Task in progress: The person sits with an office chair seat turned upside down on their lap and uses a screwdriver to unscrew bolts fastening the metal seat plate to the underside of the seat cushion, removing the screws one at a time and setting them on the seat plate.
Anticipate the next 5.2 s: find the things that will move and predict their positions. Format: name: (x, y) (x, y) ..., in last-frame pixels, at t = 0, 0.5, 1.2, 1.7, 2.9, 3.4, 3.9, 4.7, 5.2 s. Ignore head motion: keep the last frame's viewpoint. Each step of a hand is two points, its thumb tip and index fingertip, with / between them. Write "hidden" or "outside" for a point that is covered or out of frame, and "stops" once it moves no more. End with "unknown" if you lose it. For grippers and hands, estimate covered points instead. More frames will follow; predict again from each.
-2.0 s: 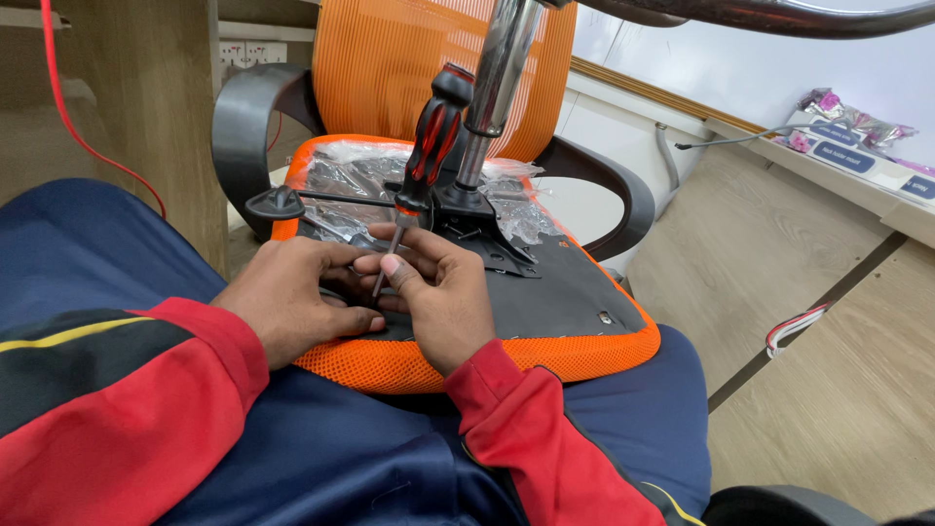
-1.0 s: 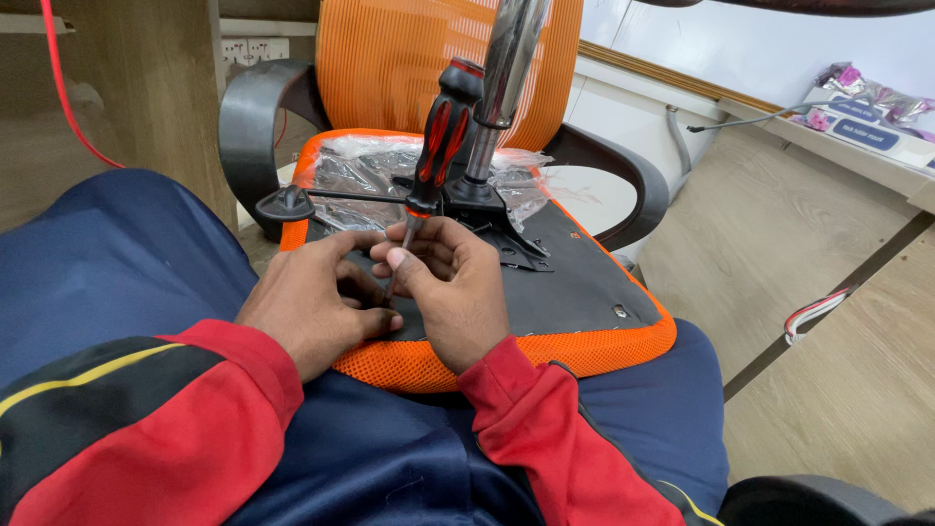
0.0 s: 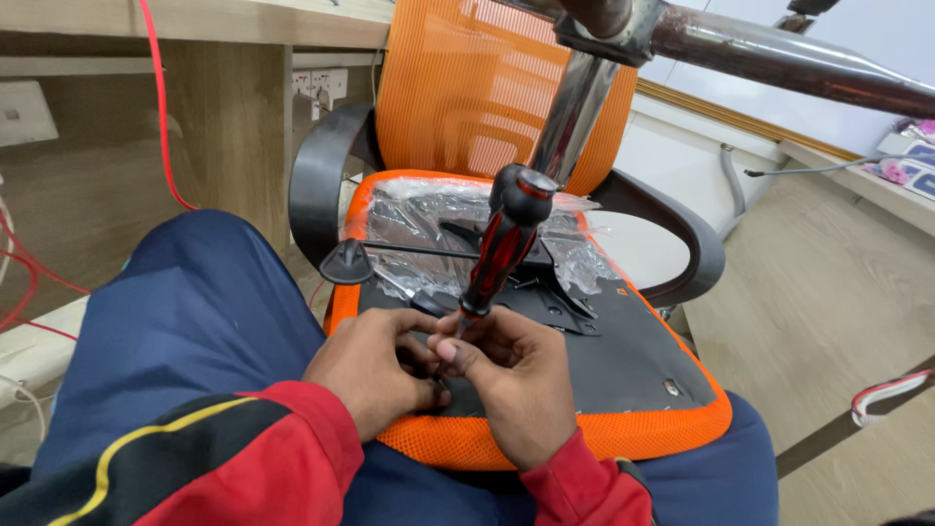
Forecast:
red and black screwdriver: (489, 273) (497, 264) (445, 241) (494, 222) (527, 259) (502, 249) (456, 246) (465, 247) (469, 242)
left hand: (449, 395)/(442, 335) (452, 396)/(451, 337) (447, 392)/(437, 353) (455, 394)/(435, 313) (456, 395)/(425, 312) (451, 393)/(431, 323) (450, 392)/(437, 322) (446, 395)/(440, 307) (447, 388)/(443, 324)
right hand: (445, 346)/(444, 326) (439, 341)/(456, 334) (422, 324)/(440, 308) (482, 277)/(465, 279) (474, 318)/(470, 317) (445, 322)/(462, 318) (429, 333)/(445, 314) (439, 328)/(429, 314) (444, 327)/(444, 311)

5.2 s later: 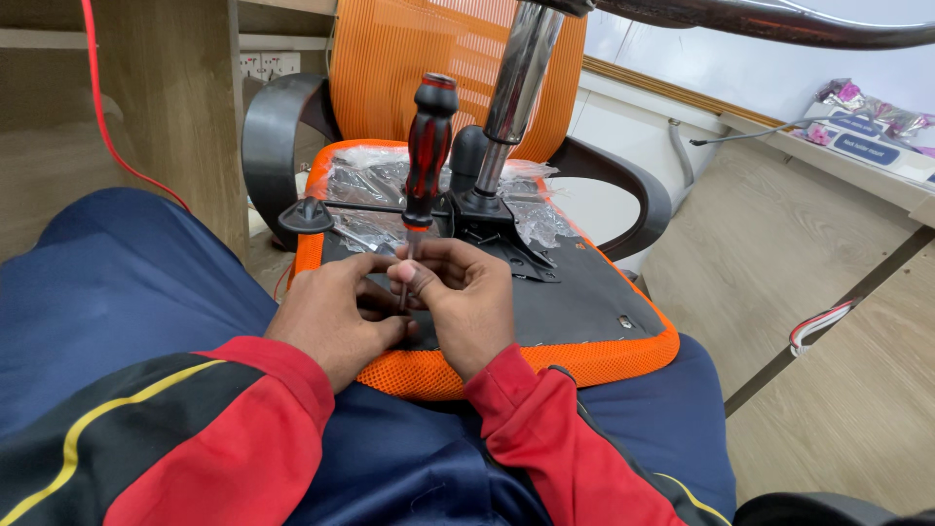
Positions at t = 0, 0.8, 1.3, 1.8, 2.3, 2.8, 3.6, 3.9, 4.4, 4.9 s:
red and black screwdriver: (422, 183) (427, 184) (411, 179) (421, 180) (433, 188) (426, 184) (441, 190) (426, 186) (435, 189) (436, 190)
left hand: (409, 320)/(404, 265) (412, 319)/(401, 285) (410, 322)/(394, 280) (405, 319)/(402, 274) (404, 319)/(393, 286) (405, 319)/(398, 279) (405, 321)/(397, 278) (404, 321)/(396, 280) (406, 325)/(401, 275) (403, 326)/(394, 273)
right hand: (403, 263)/(403, 251) (395, 267)/(401, 261) (410, 264)/(402, 232) (408, 263)/(404, 238) (404, 269)/(395, 257) (392, 273)/(400, 260) (404, 272)/(399, 258) (401, 272)/(396, 256) (402, 272)/(404, 259) (411, 276)/(406, 255)

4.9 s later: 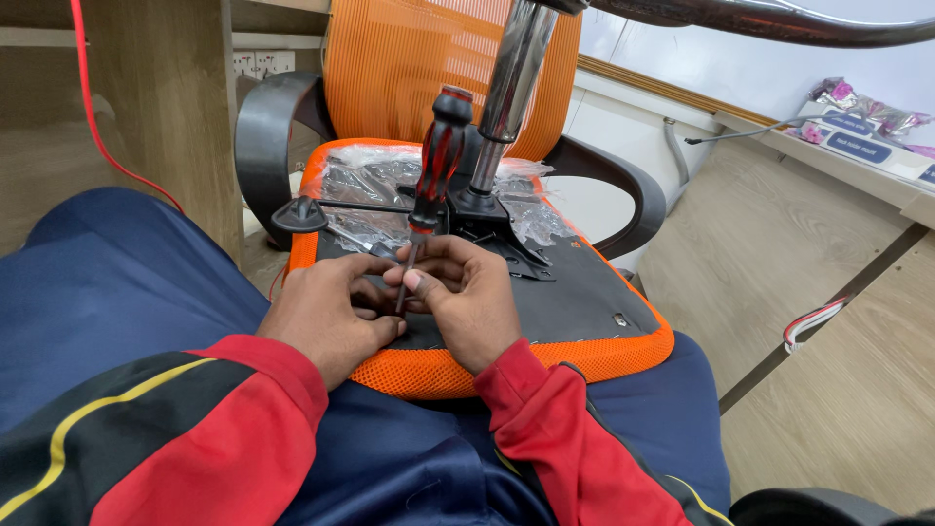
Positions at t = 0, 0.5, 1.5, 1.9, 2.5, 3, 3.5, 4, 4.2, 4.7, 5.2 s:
red and black screwdriver: (432, 187) (444, 190) (409, 188) (436, 196) (403, 187) (441, 132) (423, 164) (403, 197) (416, 187) (452, 206) (420, 193)
left hand: (401, 324)/(391, 271) (401, 324)/(389, 268) (400, 321)/(387, 262) (397, 323)/(386, 267) (399, 318)/(387, 261) (496, 97)/(435, 60) (474, 70)/(465, 94) (434, 183)/(421, 218) (449, 172)/(435, 209) (423, 243)/(423, 253) (396, 232)/(415, 260)
right hand: (409, 274)/(403, 253) (404, 270)/(409, 259) (396, 274)/(385, 259) (395, 269)/(384, 257) (388, 284)/(395, 275) (385, 294)/(397, 275) (389, 308)/(384, 287) (390, 302)/(401, 297) (395, 306)/(392, 284) (403, 291)/(402, 281) (522, 286)/(544, 262)

